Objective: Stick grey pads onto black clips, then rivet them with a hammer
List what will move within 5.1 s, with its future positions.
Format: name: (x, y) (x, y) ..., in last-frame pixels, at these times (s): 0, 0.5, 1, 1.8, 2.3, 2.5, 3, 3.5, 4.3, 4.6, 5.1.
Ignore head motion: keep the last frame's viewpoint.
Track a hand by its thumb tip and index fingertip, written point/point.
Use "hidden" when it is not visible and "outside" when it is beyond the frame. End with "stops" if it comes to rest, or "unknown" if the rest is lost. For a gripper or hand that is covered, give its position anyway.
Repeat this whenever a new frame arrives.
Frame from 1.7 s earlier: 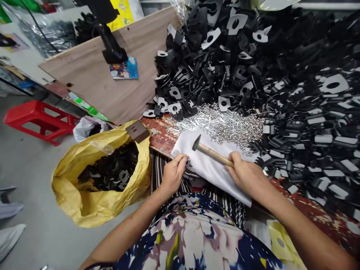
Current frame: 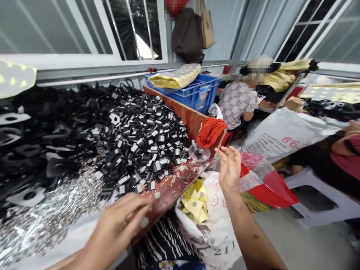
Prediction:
right hand: (229, 156)/(228, 147) (235, 164)/(232, 147) (211, 168)/(224, 145) (223, 152)/(223, 138) (211, 149)/(210, 141) (211, 149)/(212, 141) (211, 147)/(216, 141) (211, 150)/(211, 138) (209, 146)/(212, 137) (208, 146)/(214, 136) (209, 149)/(207, 140)

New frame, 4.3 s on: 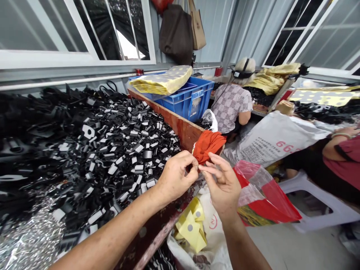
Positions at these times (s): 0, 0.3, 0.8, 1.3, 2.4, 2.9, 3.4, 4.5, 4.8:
left hand: (194, 166)/(196, 174) (195, 169)/(197, 176) (198, 166)/(196, 175) (194, 169)/(199, 172) (195, 172)/(200, 178) (195, 172)/(197, 179) (196, 171)/(197, 178) (202, 164)/(201, 164) (204, 157)/(195, 159)
right hand: (206, 171)/(210, 160) (205, 171)/(212, 159) (206, 175)/(204, 166) (205, 172)/(212, 161) (203, 175)/(209, 164) (202, 175)/(208, 164) (202, 174)/(206, 163) (205, 183)/(216, 163) (206, 186)/(219, 169)

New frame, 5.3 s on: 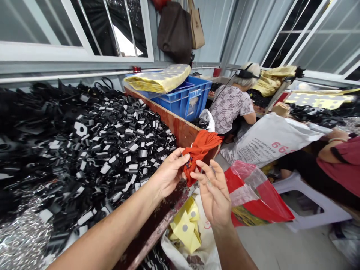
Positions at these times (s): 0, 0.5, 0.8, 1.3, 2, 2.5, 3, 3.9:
red-orange cloth: (201, 151) (202, 146) (203, 148) (204, 149) (191, 150) (196, 149) (195, 150) (190, 149)
left hand: (194, 156)/(190, 156) (198, 158)/(193, 160) (201, 153)/(193, 156) (199, 170)/(199, 169) (185, 149)/(179, 152) (191, 165)/(186, 158) (193, 172)/(186, 160) (189, 170)/(185, 159)
right hand: (208, 180)/(211, 164) (207, 180)/(203, 164) (207, 182)/(203, 166) (219, 178)/(201, 176) (223, 178)/(192, 166) (214, 175)/(206, 163) (212, 175)/(202, 164) (210, 173)/(199, 163)

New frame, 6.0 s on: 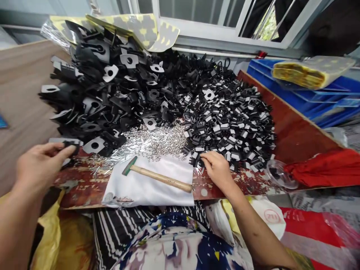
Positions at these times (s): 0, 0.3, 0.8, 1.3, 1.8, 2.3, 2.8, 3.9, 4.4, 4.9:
large black clip plate with hole: (66, 147) (112, 162) (131, 173) (161, 176) (161, 170) (160, 173) (157, 173) (150, 173) (158, 171) (133, 176)
small black clip piece: (199, 160) (193, 161) (184, 163) (165, 176) (159, 179) (159, 177) (156, 177) (149, 181) (159, 178) (125, 185)
left hand: (80, 143)/(70, 152) (113, 173)/(107, 175) (131, 188)/(132, 192) (161, 182)/(164, 183) (158, 181)/(159, 186) (159, 180)/(162, 183) (155, 181)/(159, 184) (150, 183)/(151, 184) (161, 174)/(152, 188) (135, 179)/(128, 194)
right hand: (204, 160)/(200, 159) (196, 166)/(192, 158) (188, 165)/(181, 162) (169, 173)/(160, 171) (167, 179)/(155, 175) (167, 176)/(155, 174) (165, 179)/(155, 174) (187, 157)/(186, 160) (164, 175)/(163, 178) (152, 141)/(149, 142)

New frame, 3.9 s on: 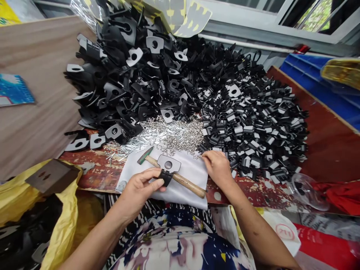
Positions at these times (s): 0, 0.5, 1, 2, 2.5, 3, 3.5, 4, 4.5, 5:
large black clip plate with hole: (168, 169) (175, 168) (150, 170) (147, 167) (148, 168) (150, 171) (167, 169) (165, 178) (163, 175) (139, 197)
small black clip piece: (165, 177) (176, 176) (142, 177) (142, 174) (143, 175) (142, 180) (161, 179) (163, 182) (159, 183) (136, 195)
metal rivet pin: hidden hidden hidden hidden hidden (179, 160) (175, 169) (164, 172) (161, 178) (147, 196)
left hand: (167, 180)/(168, 180) (179, 172)/(168, 185) (152, 173)/(144, 186) (146, 172)/(142, 181) (146, 173)/(144, 179) (135, 169)/(146, 173) (157, 165)/(164, 173) (158, 165)/(164, 170) (162, 167)/(163, 173) (139, 203)/(137, 188)
right hand: (203, 157)/(202, 159) (181, 174)/(181, 176) (169, 134)/(165, 134) (176, 143)/(172, 146) (191, 152)/(187, 154) (190, 166)/(182, 164) (173, 170)/(174, 171) (168, 169)/(168, 172) (167, 174)/(163, 181) (161, 188)/(154, 190)

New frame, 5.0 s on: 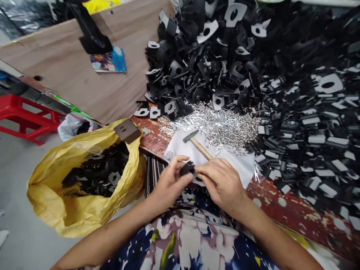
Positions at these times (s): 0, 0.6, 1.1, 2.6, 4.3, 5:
wooden-handled hammer: (204, 151) (216, 161) (215, 167) (202, 172) (228, 175) (228, 175)
large black clip plate with hole: (190, 171) (181, 166) (181, 173) (177, 168) hidden hidden
large black clip plate with hole: (142, 112) (142, 112) (142, 112) (142, 112) (176, 148) (183, 159)
small black clip piece: hidden hidden hidden hidden (283, 147) (235, 171)
left hand: (192, 177)/(189, 163) (178, 162)/(181, 161) (179, 175)/(182, 165) (176, 159)/(184, 165) (175, 150)/(169, 152) (183, 163)/(184, 164)
right hand: (209, 172)/(203, 171) (229, 175)/(221, 160) (226, 180)/(219, 165) (222, 188)/(211, 171) (283, 148)/(286, 143) (240, 174)/(234, 169)

